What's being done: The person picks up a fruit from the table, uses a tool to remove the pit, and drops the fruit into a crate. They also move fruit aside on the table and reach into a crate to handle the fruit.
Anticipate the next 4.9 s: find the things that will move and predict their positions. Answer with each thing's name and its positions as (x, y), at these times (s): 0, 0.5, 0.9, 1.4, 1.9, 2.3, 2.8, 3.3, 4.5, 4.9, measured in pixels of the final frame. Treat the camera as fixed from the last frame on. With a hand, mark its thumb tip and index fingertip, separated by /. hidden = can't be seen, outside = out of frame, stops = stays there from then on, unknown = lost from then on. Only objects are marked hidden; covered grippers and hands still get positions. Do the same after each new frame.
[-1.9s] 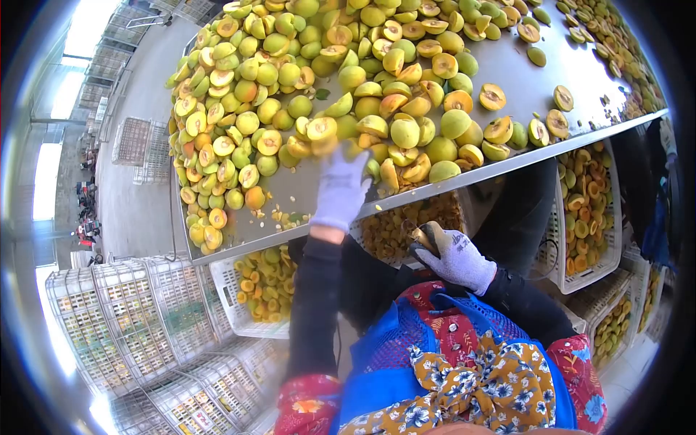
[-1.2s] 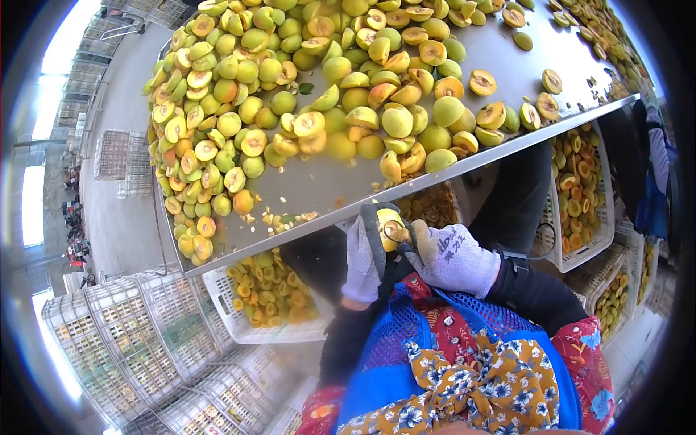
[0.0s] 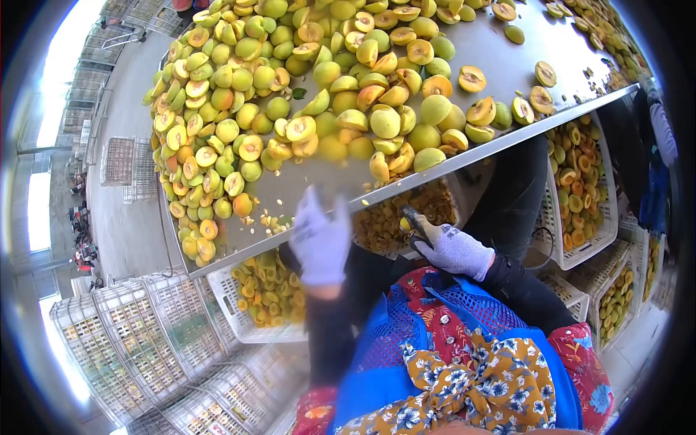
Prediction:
wooden-handled pitting tool: (413, 226) (414, 225) (396, 236) (399, 239) (415, 250) (418, 250) (412, 230) (400, 229) (421, 257) (414, 250)
yellow-green fruit half: (378, 166) (368, 207) (382, 230) (389, 231) (389, 231) (326, 247) hidden hidden hidden hidden
yellow-green fruit half: (332, 148) (332, 148) (332, 148) (332, 148) (332, 148) (332, 148) (333, 145) (383, 220) hidden hidden
yellow-green fruit half: (300, 129) (300, 129) (300, 129) (300, 129) (300, 129) (300, 129) (300, 129) (300, 129) (300, 129) (287, 163)
left hand: (335, 193)/(318, 187) (345, 192)/(366, 188) (372, 220)/(383, 212) (373, 224)/(387, 215) (381, 233)/(383, 215) (321, 245)/(330, 244) (343, 156)/(323, 138) (364, 207)/(380, 195) (281, 267)/(267, 260) (289, 160)/(265, 147)
right hand: (417, 245)/(412, 213) (419, 246)/(423, 227) (396, 254)/(406, 237) (401, 259)/(413, 242) (415, 257)/(402, 252) (424, 237)/(417, 266) (415, 242)/(419, 236) (405, 248)/(418, 233) (418, 245)/(405, 259) (410, 248)/(410, 260)

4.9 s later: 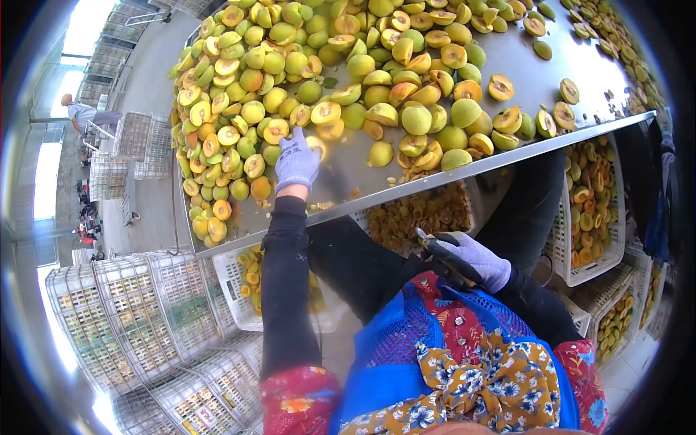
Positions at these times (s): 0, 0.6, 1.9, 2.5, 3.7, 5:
wooden-handled pitting tool: (435, 247) (419, 232) (454, 261) (453, 245) (431, 228) (460, 256)
yellow-green fruit half: (313, 149) (403, 221) (429, 231) hidden hidden hidden
yellow-green fruit half: (325, 113) (325, 113) (325, 113) (325, 113) (418, 219) (442, 227)
left hand: (315, 146)/(292, 131) (401, 215)/(402, 203) (415, 230)/(429, 211) (301, 253)/(282, 246) (419, 221)/(412, 198) (448, 227)/(435, 207)
right hand: (432, 244)/(430, 256) (420, 252)/(430, 233) (448, 240)/(450, 268) (448, 224)/(433, 247) (431, 248)/(446, 234) (455, 236)/(456, 261)

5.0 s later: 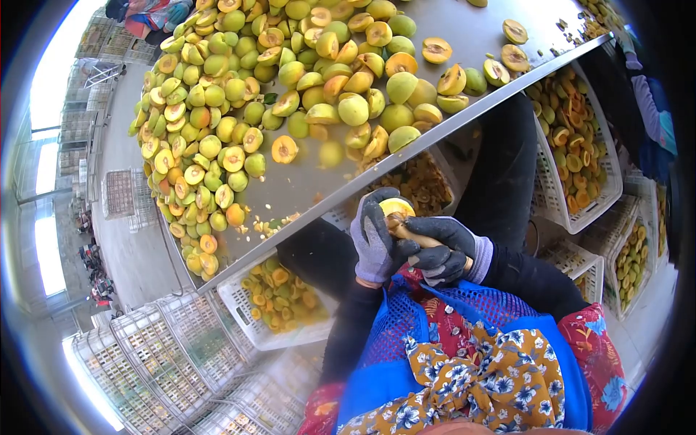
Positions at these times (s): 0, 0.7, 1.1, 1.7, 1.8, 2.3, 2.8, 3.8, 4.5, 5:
wooden-handled pitting tool: (420, 239) (414, 251) (417, 236) (388, 209) (385, 213) (397, 263) (449, 301) (417, 249) (400, 286) (413, 267)
yellow-green fruit half: (396, 213) (380, 220) hidden hidden hidden hidden hidden hidden hidden hidden
yellow-orange fruit half: (284, 149) (284, 149) (284, 149) (342, 194) (356, 207) (381, 265) (412, 272) hidden hidden hidden
yellow-green fruit half: (254, 164) (254, 164) (254, 164) (254, 164) (254, 164) (254, 164) (254, 164) hidden (387, 284) (388, 239)
left hand: (398, 212)/(387, 194) (365, 220)/(357, 208) (261, 218)/(241, 215) (320, 183)/(343, 182) (323, 194)/(355, 187) (359, 254)/(373, 236) (393, 263)/(411, 247) (282, 164)/(261, 154) (357, 275)/(393, 261) (354, 218)/(396, 225)
right hand: (410, 219)/(414, 246) (403, 230)/(400, 260) (406, 221)/(399, 241) (392, 228)/(400, 213) (391, 231)/(402, 215) (396, 288)/(404, 274) (450, 278)/(451, 310) (406, 245)/(410, 255) (402, 305)/(417, 289) (404, 250)/(403, 279)

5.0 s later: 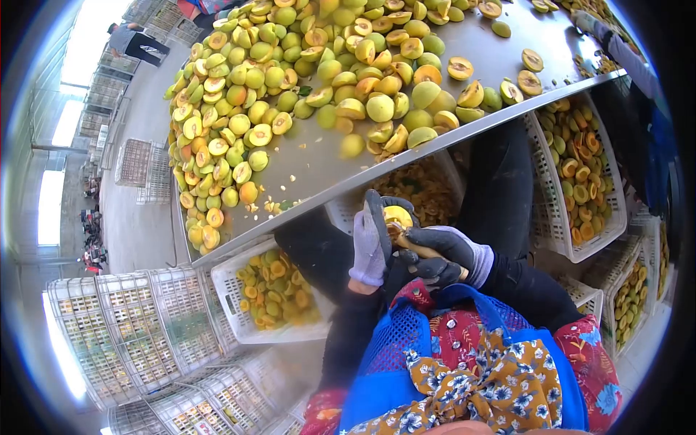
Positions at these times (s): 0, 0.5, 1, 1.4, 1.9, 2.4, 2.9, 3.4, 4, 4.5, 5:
wooden-handled pitting tool: (418, 247) (426, 216) (421, 206) (389, 214) (411, 232) (434, 190) (457, 156) (479, 87) (477, 85) (475, 83) (420, 177)
yellow-green fruit half: (351, 145) (351, 145) (347, 152) (373, 207) (317, 231) hidden hidden hidden hidden hidden hidden
heap of halved fruit: (252, 95) (252, 95) (252, 95) (252, 95) (252, 95) (238, 114) (239, 101) (268, 97) (286, 106) (283, 99) (284, 113)
left hand: (367, 193)/(406, 209) (277, 250)/(261, 246) (345, 144)/(350, 142) (353, 188)/(383, 192) (314, 223)/(316, 218) (222, 182)/(220, 165) (246, 97)/(238, 90) (263, 94)/(257, 90) (249, 66)/(227, 61) (294, 86)/(280, 75) (322, 164)/(354, 152)
right hand: (411, 229)/(407, 258) (419, 203)/(412, 224) (420, 209)/(422, 225) (394, 231)/(402, 221) (409, 213)/(406, 244) (433, 201)/(437, 204) (458, 175)/(457, 149) (486, 96)/(481, 76) (483, 93)/(478, 75) (480, 92)/(478, 74) (424, 192)/(428, 173)

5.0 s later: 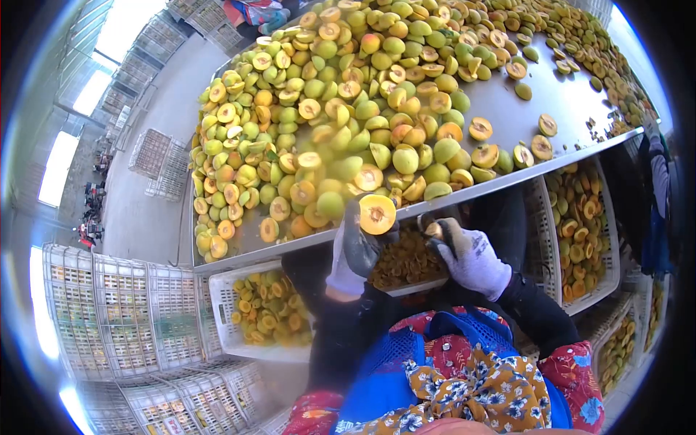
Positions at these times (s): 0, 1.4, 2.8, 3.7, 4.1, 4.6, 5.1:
wooden-handled pitting tool: (432, 229) (429, 285) (434, 296) (429, 275) (425, 280) (409, 271) (412, 282)
yellow-orange fruit half: (376, 214) (419, 271) (426, 274) (404, 279) hidden hidden hidden
yellow-green fruit half: (331, 204) (331, 204) (331, 204) (331, 204) (331, 204) (372, 257) (395, 273)
left hand: (347, 204)/(376, 198) (408, 260)/(415, 257) (423, 253)/(434, 262) (402, 258)/(414, 267) (319, 229)/(296, 217) (342, 237)/(375, 233) (373, 259)/(396, 253)
right hand: (434, 244)/(440, 228) (421, 289)/(419, 301) (430, 281)/(424, 299) (428, 285)/(435, 274) (419, 270)/(414, 283) (416, 288)/(424, 278) (414, 298)/(427, 289)

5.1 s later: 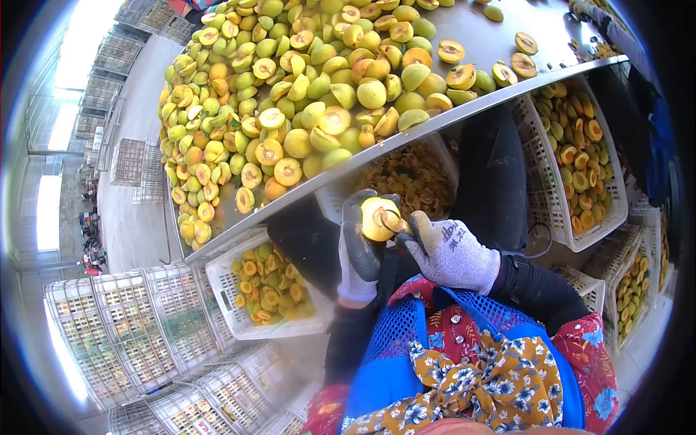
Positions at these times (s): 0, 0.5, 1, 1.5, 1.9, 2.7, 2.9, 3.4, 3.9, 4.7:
wooden-handled pitting tool: (398, 224) (393, 229) (403, 247) (417, 251) (412, 222) (393, 208) (391, 218) (410, 250) (422, 249) (419, 223)
yellow-green fruit half: (378, 217) (380, 220) (386, 222) (400, 221) (303, 256) hidden hidden hidden hidden hidden
yellow-green fruit half: (335, 121) (335, 121) (335, 121) (335, 121) (335, 121) (341, 192) (369, 212) (385, 221) (399, 222) hidden
left hand: (347, 204)/(375, 194) (368, 226)/(366, 203) (371, 210)/(385, 200) (389, 210)/(407, 208) (295, 242)/(290, 236) (314, 182)/(336, 173) (328, 198)/(365, 188) (365, 225)/(373, 205) (385, 213)/(402, 208) (337, 164)/(323, 146)
right hand: (404, 243)/(418, 231) (393, 248)/(403, 244) (398, 238)/(397, 261) (408, 232)/(407, 260) (413, 236)/(417, 232) (402, 228)/(410, 214) (396, 235)/(410, 222) (406, 229)/(405, 261) (414, 227)/(414, 252) (409, 207)/(400, 219)

